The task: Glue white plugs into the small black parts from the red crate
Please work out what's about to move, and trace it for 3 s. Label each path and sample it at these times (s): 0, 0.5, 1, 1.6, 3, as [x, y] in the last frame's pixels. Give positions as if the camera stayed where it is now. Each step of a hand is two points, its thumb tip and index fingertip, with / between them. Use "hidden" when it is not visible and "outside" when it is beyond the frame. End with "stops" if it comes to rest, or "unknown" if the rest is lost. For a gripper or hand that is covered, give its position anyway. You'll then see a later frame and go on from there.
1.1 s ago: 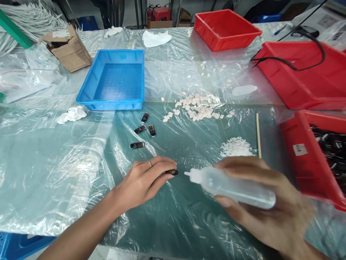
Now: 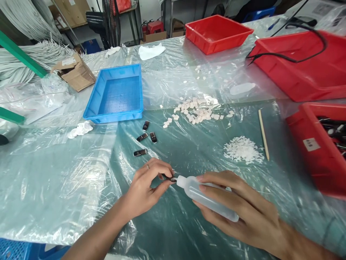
translucent glue bottle: [208, 197] [210, 197] [210, 204] [211, 203] [188, 154]
right hand: [202, 198]/[195, 187] [203, 197]/[195, 185] [205, 201]/[193, 202] [204, 199]/[196, 196] [202, 108]/[205, 101]

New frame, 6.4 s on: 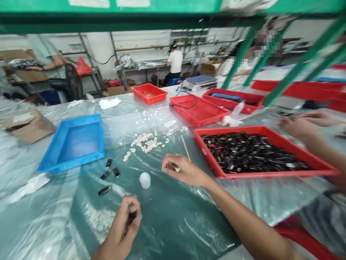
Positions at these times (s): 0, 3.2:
right hand: [164, 170]/[165, 174] [161, 198]/[160, 192]

